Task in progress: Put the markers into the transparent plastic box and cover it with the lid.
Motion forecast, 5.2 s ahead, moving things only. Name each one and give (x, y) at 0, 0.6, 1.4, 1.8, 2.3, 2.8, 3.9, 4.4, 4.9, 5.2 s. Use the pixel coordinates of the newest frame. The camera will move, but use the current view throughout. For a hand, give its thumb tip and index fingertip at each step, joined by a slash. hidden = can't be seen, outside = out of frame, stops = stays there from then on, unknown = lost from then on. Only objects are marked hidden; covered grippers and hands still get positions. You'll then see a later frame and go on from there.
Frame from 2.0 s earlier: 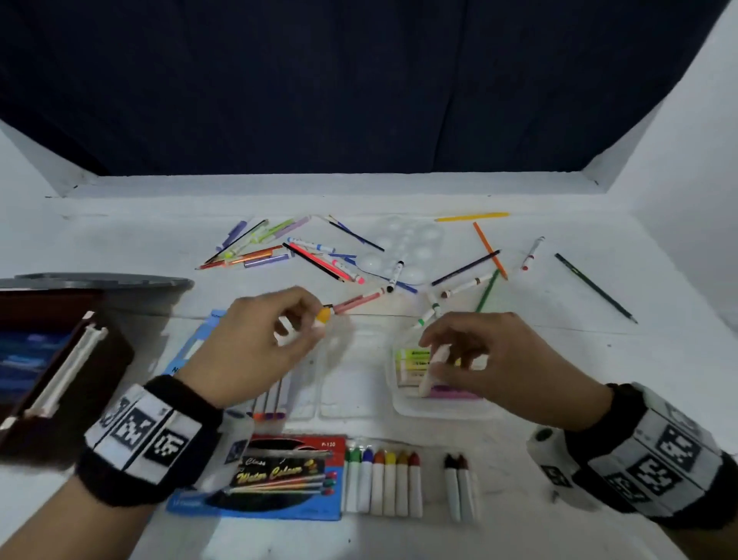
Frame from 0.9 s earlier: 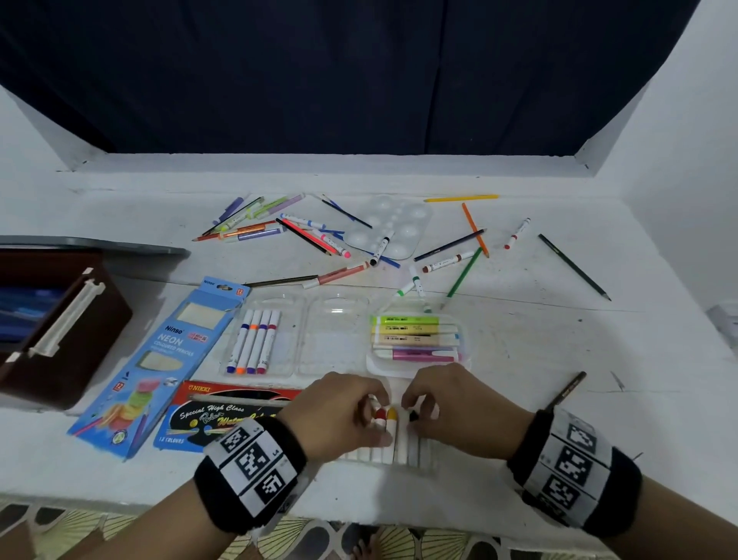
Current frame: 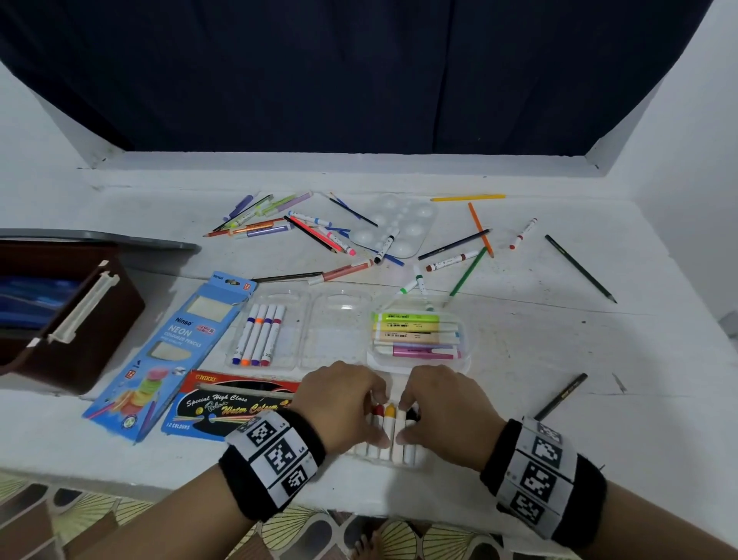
yellow-capped paint tube: (387, 431) (388, 432) hidden hidden hidden (364, 428) hidden hidden hidden hidden
white-capped paint tube: (399, 435) (399, 435) hidden hidden hidden (376, 431) hidden hidden hidden hidden
clear tray of paint tubes: (381, 436) (373, 427) (361, 423) (354, 420) (344, 418) (365, 423) hidden hidden hidden hidden
water colour cardboard box: (240, 408) (240, 408) (246, 412) (245, 413) (247, 414) (248, 415) (277, 422) (214, 360) (29, 315) outside
left hand: (392, 439)/(382, 400) (372, 429)/(364, 397) (287, 448)/(303, 376) (291, 450)/(302, 376) (290, 448)/(298, 373) (212, 409)/(217, 378) (182, 404)/(219, 390) (64, 330)/(103, 316) outside outside
right hand: (389, 434)/(401, 403) (400, 427)/(398, 407) (341, 459)/(337, 396) (320, 442)/(315, 388) (315, 423)/(329, 404) (378, 416)/(390, 385) (298, 467)/(315, 391) (225, 413)/(238, 332) (6, 349)/(35, 280) outside

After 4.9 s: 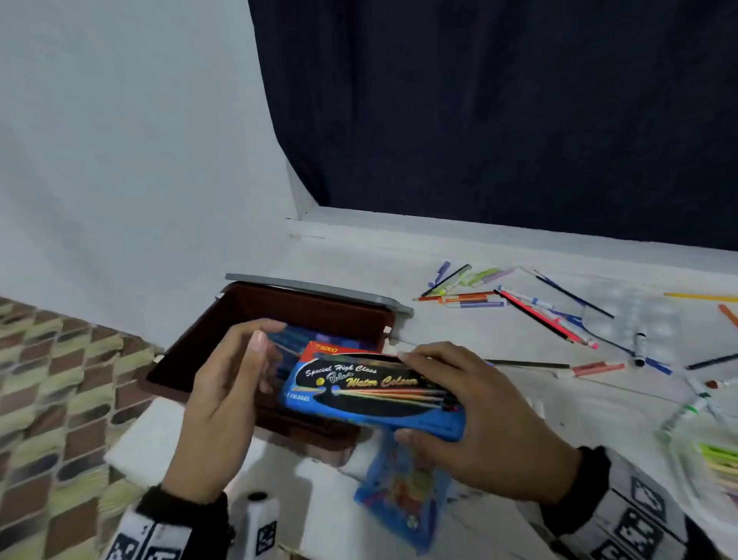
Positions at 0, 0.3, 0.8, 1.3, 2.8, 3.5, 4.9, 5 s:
water colour cardboard box: (374, 389) (276, 386) (265, 396) (277, 407) (280, 397) (280, 397) hidden hidden
orange highlighter: (469, 297) (469, 297) (469, 297) (469, 297) (469, 297) (469, 297) (565, 274) (623, 292)
dark purple highlighter: (481, 305) (481, 305) (481, 305) (481, 305) (481, 305) (481, 305) (695, 290) outside
left hand: (257, 341)/(286, 332) (189, 313)/(216, 312) (221, 333)/(238, 328) (217, 331)/(235, 324) (431, 435)/(453, 440) (461, 289)/(466, 274) (540, 280)/(559, 272) (595, 300)/(619, 290)
right hand: (397, 438)/(394, 355) (264, 384)/(294, 371) (264, 406)/(268, 380) (281, 416)/(290, 408) (592, 458)/(588, 452) (523, 300)/(520, 297) (714, 284)/(719, 285) outside

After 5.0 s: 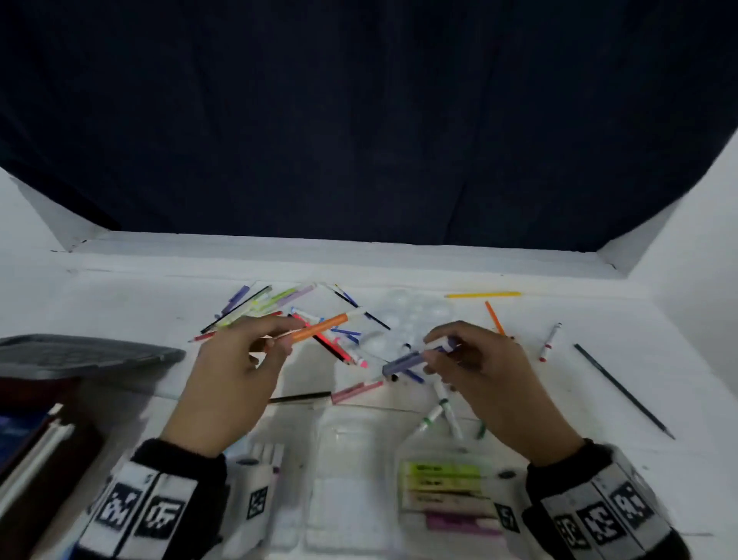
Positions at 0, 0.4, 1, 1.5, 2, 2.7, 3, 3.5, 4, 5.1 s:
orange highlighter: (315, 329) (430, 495) (380, 491) (354, 486) (321, 510) (454, 470) (461, 455) (407, 427) (478, 442) (482, 485)
dark purple highlighter: (413, 360) (513, 474) (490, 495) (458, 480) (440, 518) (456, 515) stops
left hand: (288, 342)/(307, 329) (391, 509)/(415, 490) (346, 502)/(365, 486) (319, 477)/(319, 441) (282, 496)/(286, 464) (428, 462)/(432, 441) (438, 453)/(441, 438) (397, 389)/(402, 364) (481, 448)/(495, 420) (490, 463)/(489, 442)
right hand: (429, 352)/(428, 350) (543, 469)/(542, 465) (508, 485)/(512, 479) (487, 491)/(450, 469) (450, 522)/(432, 502) (515, 455)/(500, 430) (517, 459)/(503, 447) (515, 461)/(499, 451) (516, 461)/(496, 448) (515, 451)/(497, 414)

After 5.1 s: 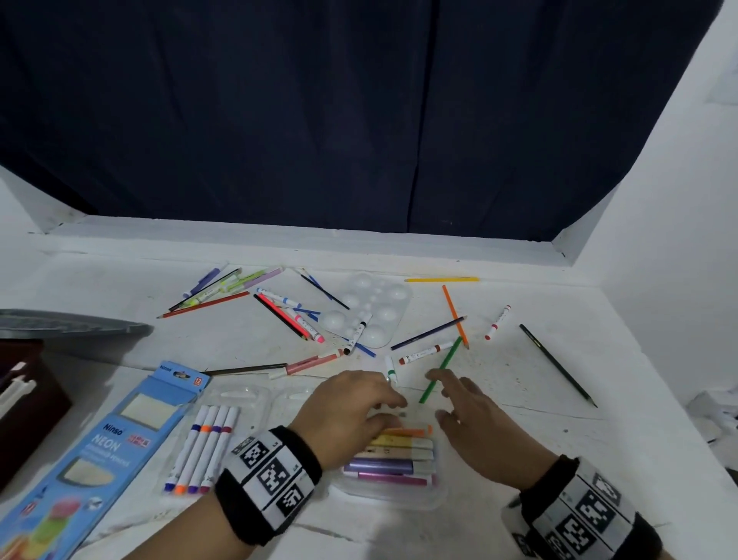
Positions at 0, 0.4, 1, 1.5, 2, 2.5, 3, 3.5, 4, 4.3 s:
light green highlighter: (248, 278) (248, 278) (248, 278) (257, 284) (251, 275) (272, 269) (322, 445) (356, 447) (354, 409) (388, 403)
pale lilac highlighter: (264, 277) (264, 277) (264, 277) (265, 288) (307, 237) (376, 260) (429, 430) (399, 435) stops
left hand: (407, 414)/(411, 398) (253, 290)/(253, 289) (223, 277)/(232, 260) (230, 285)/(237, 283) (230, 270)/(233, 269) (256, 272)/(255, 263) (309, 449)/(309, 435) (338, 451)/(341, 435) (336, 386)/(344, 350) (380, 399)/(403, 387)
right hand: (433, 405)/(421, 375) (355, 305)/(344, 301) (272, 268)/(265, 260) (290, 274)/(285, 273) (321, 242)/(325, 240) (401, 253)/(403, 248) (461, 433)/(458, 428) (423, 439)/(421, 430) (412, 441)/(410, 432) (420, 439)/(418, 431)

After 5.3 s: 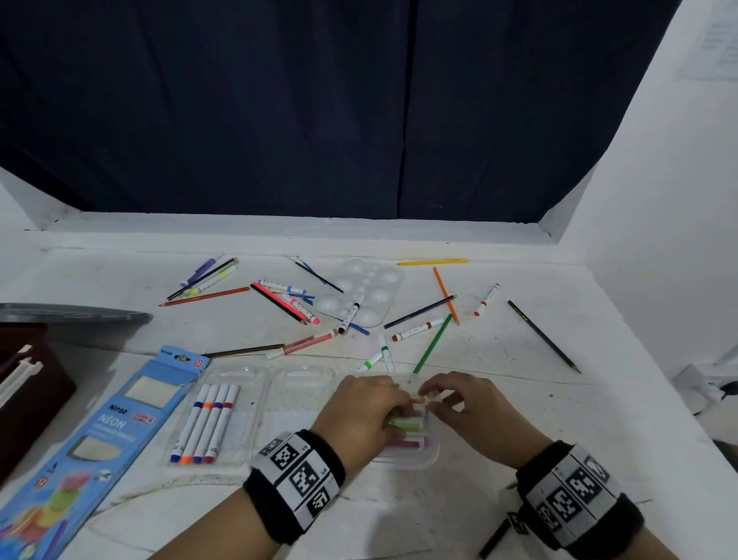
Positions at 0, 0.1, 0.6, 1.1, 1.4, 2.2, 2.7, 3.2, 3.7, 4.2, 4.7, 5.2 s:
light green highlighter: (402, 424) (399, 424) (398, 420) (385, 416) stops
violet highlighter: (201, 271) (201, 271) (201, 271) (201, 271) (201, 271) (201, 271) (211, 259) (239, 254) (319, 373) (311, 347) (397, 438) (402, 436)
left hand: (408, 429)/(413, 410) (403, 424)/(405, 403) (391, 412)/(397, 399) (383, 397)/(375, 399) (267, 332)/(253, 347) (211, 260)/(201, 261) (207, 266)/(207, 255) (234, 276)/(247, 239) (306, 392)/(321, 372) (300, 338)/(307, 324) (392, 436)/(406, 434) (399, 438)/(403, 434)
right hand: (430, 401)/(419, 394) (428, 401)/(418, 391) (421, 404)/(411, 386) (413, 382)/(405, 371) (375, 343)/(368, 338) (320, 307)/(323, 290) (327, 294)/(328, 288) (379, 295)/(375, 294) (417, 384)/(409, 374) (423, 394)/(413, 370) (431, 393)/(414, 371) (430, 398)/(413, 373)

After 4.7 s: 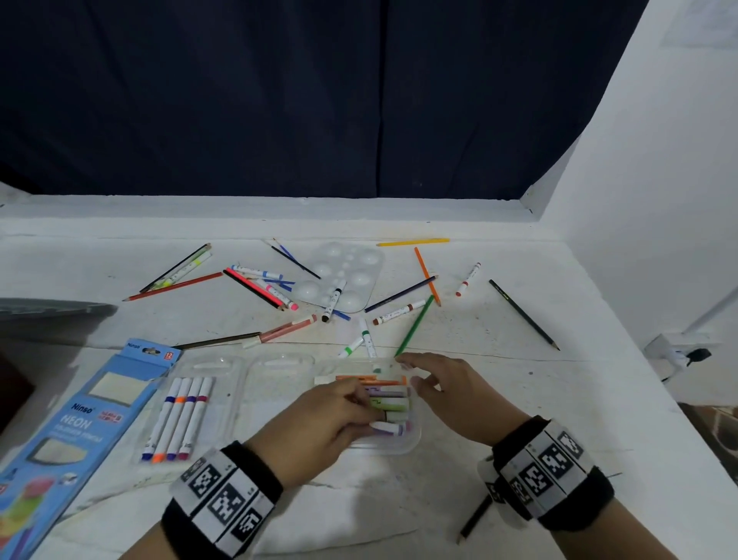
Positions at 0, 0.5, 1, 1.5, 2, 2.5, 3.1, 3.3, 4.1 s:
violet highlighter: (378, 426) (383, 423) (385, 412) (349, 407) stops
salmon pink highlighter: (284, 330) (284, 330) (284, 330) (284, 330) (281, 332) (294, 313) (369, 392) (362, 417) (355, 423)
left hand: (372, 424)/(388, 420) (380, 425)/(385, 420) (387, 416)/(380, 409) (275, 402)/(282, 384) (242, 385)/(252, 378) (240, 376)/(251, 374) (312, 396)/(317, 363) stops
right hand: (412, 377)/(395, 355) (411, 383)/(394, 357) (410, 381)/(395, 356) (354, 323)/(344, 322) (308, 328)/(301, 315) (312, 298)/(310, 296) (394, 379)/(400, 373) (390, 419)/(389, 411) (375, 436)/(384, 425)

